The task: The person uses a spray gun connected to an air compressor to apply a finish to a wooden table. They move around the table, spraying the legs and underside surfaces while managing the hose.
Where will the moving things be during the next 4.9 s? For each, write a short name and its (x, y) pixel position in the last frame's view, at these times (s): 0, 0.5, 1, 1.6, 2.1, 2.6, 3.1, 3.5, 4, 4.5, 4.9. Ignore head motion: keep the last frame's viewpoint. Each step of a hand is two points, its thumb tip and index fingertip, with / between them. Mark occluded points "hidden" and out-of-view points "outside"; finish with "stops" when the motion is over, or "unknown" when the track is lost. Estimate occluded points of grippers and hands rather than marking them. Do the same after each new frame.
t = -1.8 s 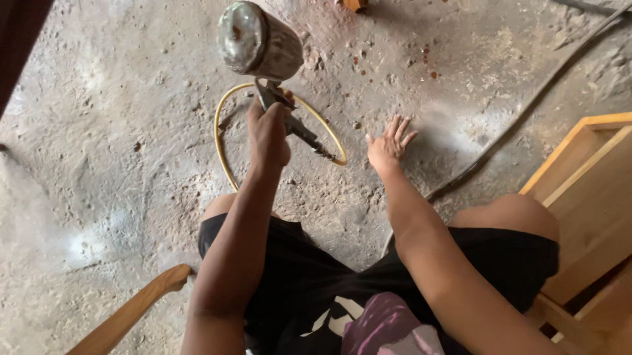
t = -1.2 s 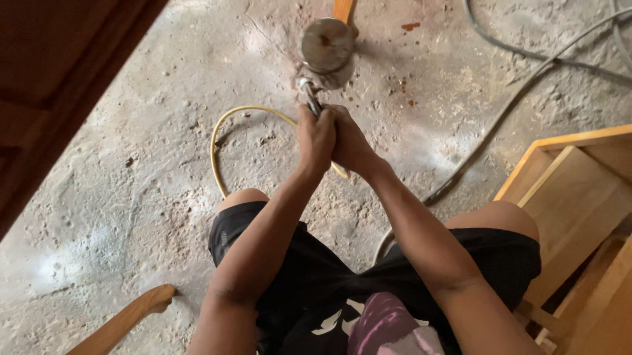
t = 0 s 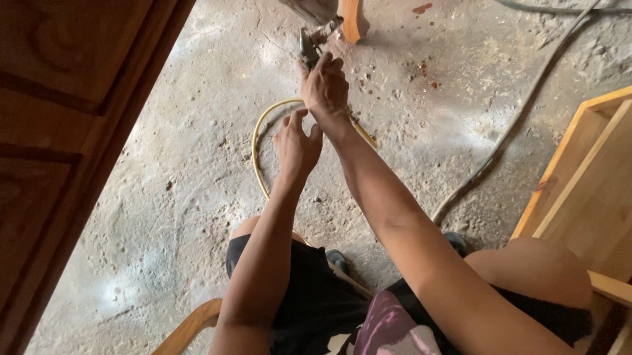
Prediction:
metal spray gun with paint cup: (316, 28) (323, 41) outside outside hidden outside outside hidden hidden hidden hidden
yellow air hose: (263, 116) (263, 116) (263, 116) (263, 116) (288, 166) (365, 259) outside outside outside hidden hidden
left hand: (316, 127)/(304, 112) (317, 129)/(306, 114) (345, 129)/(337, 101) (402, 134)/(390, 113) (444, 252)/(445, 251) (289, 353)/(285, 333) outside unknown
right hand: (299, 64)/(327, 61) (321, 81)/(344, 76) (361, 39)/(363, 50) outside unknown

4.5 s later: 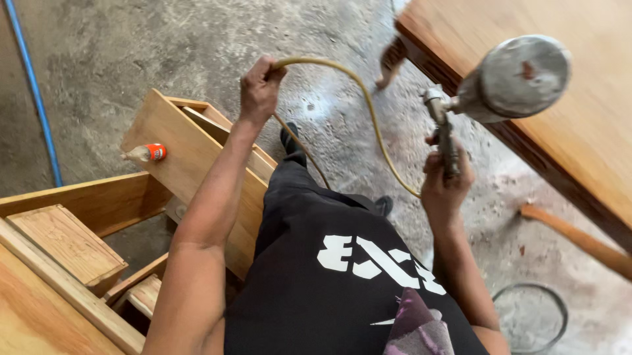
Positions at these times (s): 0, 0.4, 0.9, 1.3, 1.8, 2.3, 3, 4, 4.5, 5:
metal spray gun with paint cup: (474, 104) outside outside outside outside outside outside outside outside outside
yellow air hose: (331, 64) outside outside outside outside outside outside outside outside outside
left hand: (284, 67)/(279, 67) outside outside outside outside outside outside outside outside outside
right hand: (440, 150)/(435, 140) outside outside outside outside outside outside outside outside outside

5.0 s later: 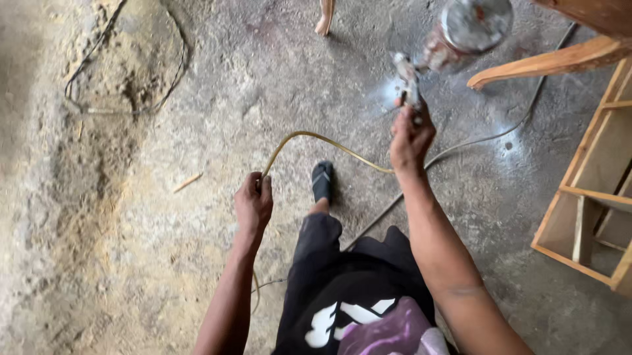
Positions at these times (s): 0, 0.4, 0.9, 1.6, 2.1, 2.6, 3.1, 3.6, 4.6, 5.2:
metal spray gun with paint cup: (439, 55) outside (532, 40) outside (511, 40) outside (435, 2) (586, 59) (543, 41) outside
yellow air hose: (294, 134) (296, 71) (388, 90) (455, 94) (382, 76) (304, 64) (339, 61) (421, 89) (420, 74) (302, 63)
left hand: (268, 176)/(263, 178) (280, 122)/(276, 124) (351, 127)/(345, 126) (402, 130)/(398, 126) (353, 123)/(347, 122) (296, 121)/(292, 124) (319, 117)/(314, 118) (380, 128)/(374, 126) (377, 130)/(371, 127) (289, 134)/(284, 135)
right hand: (406, 107)/(398, 101) (379, 16)/(376, 22) (497, 70)/(496, 73) (606, 103)/(613, 104) (470, 69)/(479, 65) (350, 26)/(357, 18) (403, 42)/(414, 33) (536, 87)/(537, 86) (497, 62)/(516, 57) (344, 7)/outside

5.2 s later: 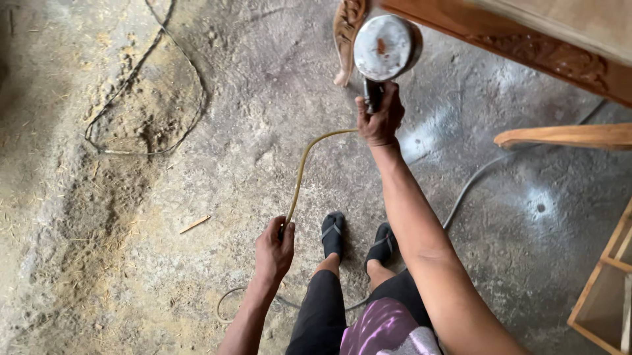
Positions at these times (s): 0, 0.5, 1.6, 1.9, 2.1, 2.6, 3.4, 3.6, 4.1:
metal spray gun with paint cup: (382, 63) (438, 55) outside outside outside outside outside (631, 38) outside
yellow air hose: (310, 145) (319, 150) outside (596, 225) (540, 194) (370, 123) (361, 119) (430, 135) (577, 216)
left hand: (290, 222)/(286, 221) (277, 214)/(274, 214) (559, 262)/(549, 251) (521, 242)/(511, 232) (473, 216)/(465, 210) (318, 167)/(310, 164) (311, 157)/(305, 153) (372, 166)/(363, 160) (501, 224)/(495, 215)
right hand: (359, 97)/(381, 76) (404, 104)/(426, 90) outside outside outside (507, 56)/(512, 66) (478, 56)/(481, 67) (581, 96)/(583, 105) outside

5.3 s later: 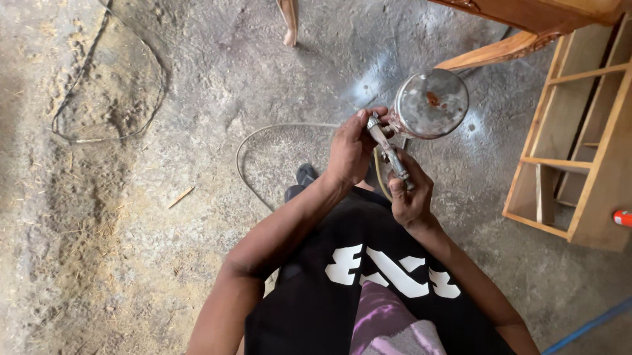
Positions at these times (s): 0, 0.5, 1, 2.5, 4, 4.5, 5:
metal spray gun with paint cup: (410, 123) (460, 109) (410, 95) outside (340, 28) (363, 7) (356, 12)
yellow air hose: (259, 131) (259, 131) (259, 131) (273, 106) (251, 79) (246, 79) (242, 78)
left hand: (361, 111)/(383, 108) (403, 103)/(421, 96) (353, 125)/(350, 114) (326, 82)/(323, 79) (315, 85)/(314, 83) (313, 76)/(314, 76) (307, 79)/(309, 78)
right hand: (396, 178)/(395, 147) (451, 161)/(433, 134) (404, 120)/(396, 109) outside/(364, 2) (343, 35)/(338, 47) (373, 1)/(358, 9) (367, 18)/(352, 27)

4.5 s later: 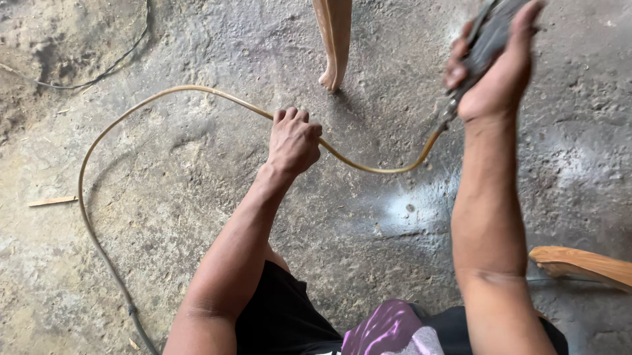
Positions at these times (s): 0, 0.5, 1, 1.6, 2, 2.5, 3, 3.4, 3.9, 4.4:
metal spray gun with paint cup: (492, 35) (466, 38) (397, 111) (415, 49) (393, 27) (563, 146) outside outside outside outside
yellow air hose: (232, 99) (230, 94) (243, 89) (220, 86) (250, 99) (312, 123) (343, 158) (348, 155) (312, 149) (314, 164)
left hand: (314, 139)/(317, 141) (304, 141)/(308, 141) (296, 143)/(301, 141) (276, 128)/(280, 127) (307, 136)/(310, 134) (359, 155)/(366, 153) (388, 200)/(409, 192) (408, 213)/(415, 208) (368, 188)/(373, 188) (383, 198)/(393, 199)
right hand: (535, 21)/(472, 41) (491, 62)/(437, 76) (390, 123)/(374, 138) (426, 102)/(376, 91) (339, 103)/(357, 65) (426, 166)/(475, 145) outside outside (517, 188)/(528, 122) (385, 50)/(405, 1)

